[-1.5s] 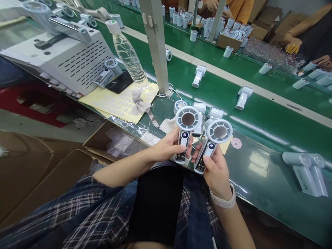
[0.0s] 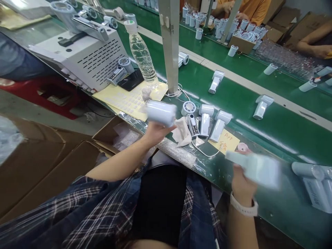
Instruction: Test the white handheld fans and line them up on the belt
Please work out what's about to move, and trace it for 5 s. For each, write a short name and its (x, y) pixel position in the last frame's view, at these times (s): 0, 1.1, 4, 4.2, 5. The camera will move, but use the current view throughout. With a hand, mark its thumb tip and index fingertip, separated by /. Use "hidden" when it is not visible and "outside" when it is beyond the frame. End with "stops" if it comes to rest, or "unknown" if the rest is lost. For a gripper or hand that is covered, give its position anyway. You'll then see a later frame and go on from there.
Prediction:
white handheld fan: (160, 115) (201, 140) (300, 170) stops
white handheld fan: hidden (237, 165) (322, 178) stops
white handheld fan: (216, 82) (216, 82) (216, 82) (216, 82) (222, 88)
white handheld fan: (262, 107) (262, 107) (262, 107) (322, 103) (253, 78)
left hand: (178, 123)/(171, 119) (212, 159)/(212, 149) unknown

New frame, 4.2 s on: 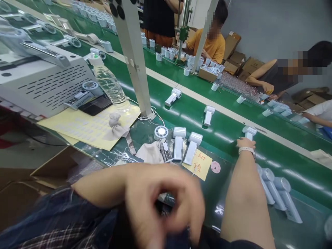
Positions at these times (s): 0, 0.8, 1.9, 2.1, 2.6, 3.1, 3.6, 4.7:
white handheld fan: (209, 116) (183, 115) (176, 123) (176, 125) (186, 131) (189, 130) (178, 129) (179, 133)
white handheld fan: (249, 134) (205, 113) (183, 129) (183, 131) (158, 137) (83, 129) (162, 130) (176, 137)
white charging cable: (180, 181) (180, 181) (181, 178) (183, 178) (174, 180) (174, 178) (170, 180) (173, 177)
right hand: (236, 133)/(239, 132) (195, 130)/(195, 121) (196, 165)/(197, 165) (196, 165)/(194, 166) (175, 161)/(178, 169) (177, 158)/(177, 164) (177, 162)/(173, 169) (183, 161)/(184, 172)

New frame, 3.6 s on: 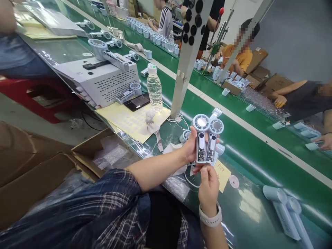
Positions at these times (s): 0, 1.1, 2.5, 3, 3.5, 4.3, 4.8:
white handheld fan: (201, 136) (202, 141) hidden hidden (219, 145) (210, 143) (208, 142)
white handheld fan: (213, 139) (220, 146) hidden hidden (237, 155) (239, 162) (238, 161)
white charging cable: (192, 184) (194, 182) hidden hidden (201, 183) stops
left hand: (191, 127)/(205, 142) (195, 137)/(208, 149) unknown
right hand: (204, 168)/(197, 174) (210, 169)/(207, 179) unknown

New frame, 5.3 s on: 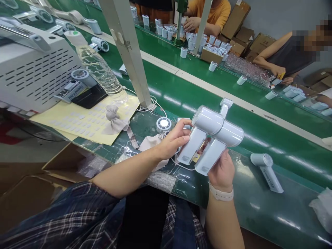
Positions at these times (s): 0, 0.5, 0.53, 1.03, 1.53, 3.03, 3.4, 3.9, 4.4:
white handheld fan: (200, 133) (197, 137) (197, 138) (199, 132) (203, 137) (170, 181) (245, 169) (309, 189) (302, 193)
white handheld fan: (220, 145) (221, 147) (221, 147) (226, 145) (222, 146) (254, 187) (271, 194) (301, 207) outside
white handheld fan: (202, 140) (202, 140) (202, 140) (202, 140) (202, 140) (202, 140) (202, 140) (202, 133) (196, 127)
white handheld fan: (225, 107) (225, 107) (225, 107) (225, 107) (225, 107) (225, 107) (225, 107) (225, 107) (229, 113)
left hand: (191, 137)/(193, 127) (197, 149)/(198, 137) (196, 148)/(198, 137) (196, 142)/(198, 128) (199, 144)/(203, 130) (169, 158)/(171, 122) (213, 164)/(217, 145) (202, 149)/(200, 148) (206, 134)/(202, 130)
right hand: (225, 146)/(211, 141) (225, 144)/(213, 149) (225, 145)/(213, 152) (233, 146)/(222, 141) (225, 143)/(222, 137) (271, 206)/(277, 163) (236, 175)/(256, 150) (282, 151)/(290, 147) (220, 113)/(220, 112)

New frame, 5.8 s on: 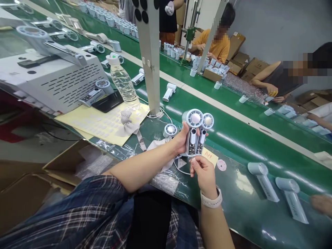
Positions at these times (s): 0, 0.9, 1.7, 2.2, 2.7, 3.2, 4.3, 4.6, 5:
white handheld fan: (193, 129) (191, 128) (206, 141) (211, 134) (215, 137) (214, 140) (211, 141) (210, 142) (213, 149)
white handheld fan: (204, 132) (204, 129) (215, 138) (235, 152) (234, 152) (230, 153) (232, 153) (234, 154) (246, 160)
white charging cable: (182, 171) (184, 171) (189, 172) stops
left hand: (184, 122)/(196, 135) (181, 119)/(194, 133) (202, 147)/(208, 144) (206, 142)/(205, 136) (208, 151)/(204, 140) (207, 153)/(205, 141) (206, 150)/(204, 141) (209, 154)/(204, 143) (209, 158)/(205, 145)
right hand: (190, 158)/(190, 164) (197, 154)/(193, 163) (210, 156)/(213, 146) (221, 156)/(221, 150) (219, 158)/(219, 153) (215, 159)/(215, 153) (220, 156)/(218, 152) (223, 156)/(221, 152) (236, 158)/(233, 154)

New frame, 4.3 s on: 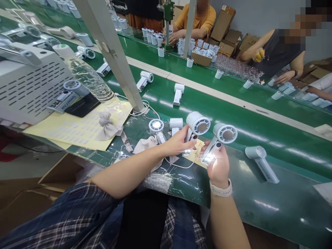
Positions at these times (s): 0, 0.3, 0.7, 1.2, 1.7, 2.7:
white handheld fan: (195, 131) (191, 133) (196, 138) (194, 138) (192, 136) (198, 135)
white handheld fan: (219, 142) (221, 142) (232, 146) (214, 144) (217, 149) (215, 145)
left hand: (196, 141)/(195, 132) (200, 145)/(194, 135) (202, 149)/(197, 136) (195, 135)/(198, 132) (194, 138)/(195, 133) (195, 138)/(194, 132)
right hand: (212, 146)/(211, 142) (215, 145)/(213, 141) (229, 146)/(227, 142) (216, 148)/(209, 144) (222, 148)/(210, 145) (218, 142)/(215, 136)

